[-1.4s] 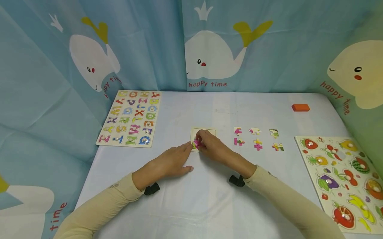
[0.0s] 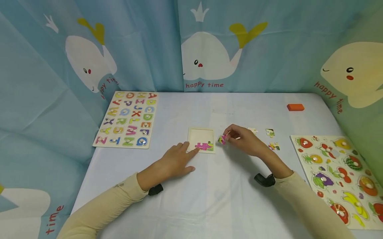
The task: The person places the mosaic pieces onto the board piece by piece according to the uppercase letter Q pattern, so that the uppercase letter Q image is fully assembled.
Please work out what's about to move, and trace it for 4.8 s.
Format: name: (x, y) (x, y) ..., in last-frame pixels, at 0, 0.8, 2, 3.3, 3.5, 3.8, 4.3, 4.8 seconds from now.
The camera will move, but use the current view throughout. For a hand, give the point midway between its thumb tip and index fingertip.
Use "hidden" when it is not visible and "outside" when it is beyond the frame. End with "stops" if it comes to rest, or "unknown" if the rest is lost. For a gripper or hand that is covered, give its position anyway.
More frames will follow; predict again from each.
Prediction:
pink and green jigsaw piece: (223, 139) (238, 154) hidden hidden hidden hidden (238, 154) (238, 154)
mostly pink jigsaw piece: (202, 146) (202, 146) (202, 146) (201, 147) (202, 147) (211, 146) (249, 149) (256, 154)
right hand: (233, 139) (245, 151) (211, 144) (210, 147) (213, 147) (223, 146) (259, 150) (267, 155)

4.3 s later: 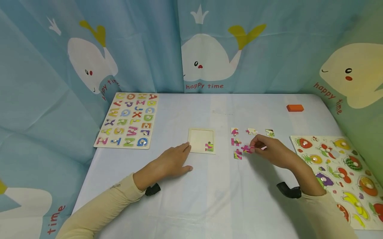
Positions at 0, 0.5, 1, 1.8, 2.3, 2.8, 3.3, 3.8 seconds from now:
mostly pink jigsaw piece: (248, 149) (256, 154) (255, 155) (257, 157) stops
right hand: (259, 150) (267, 155) (265, 156) (253, 146) (223, 143) (216, 145) (216, 147) (221, 143)

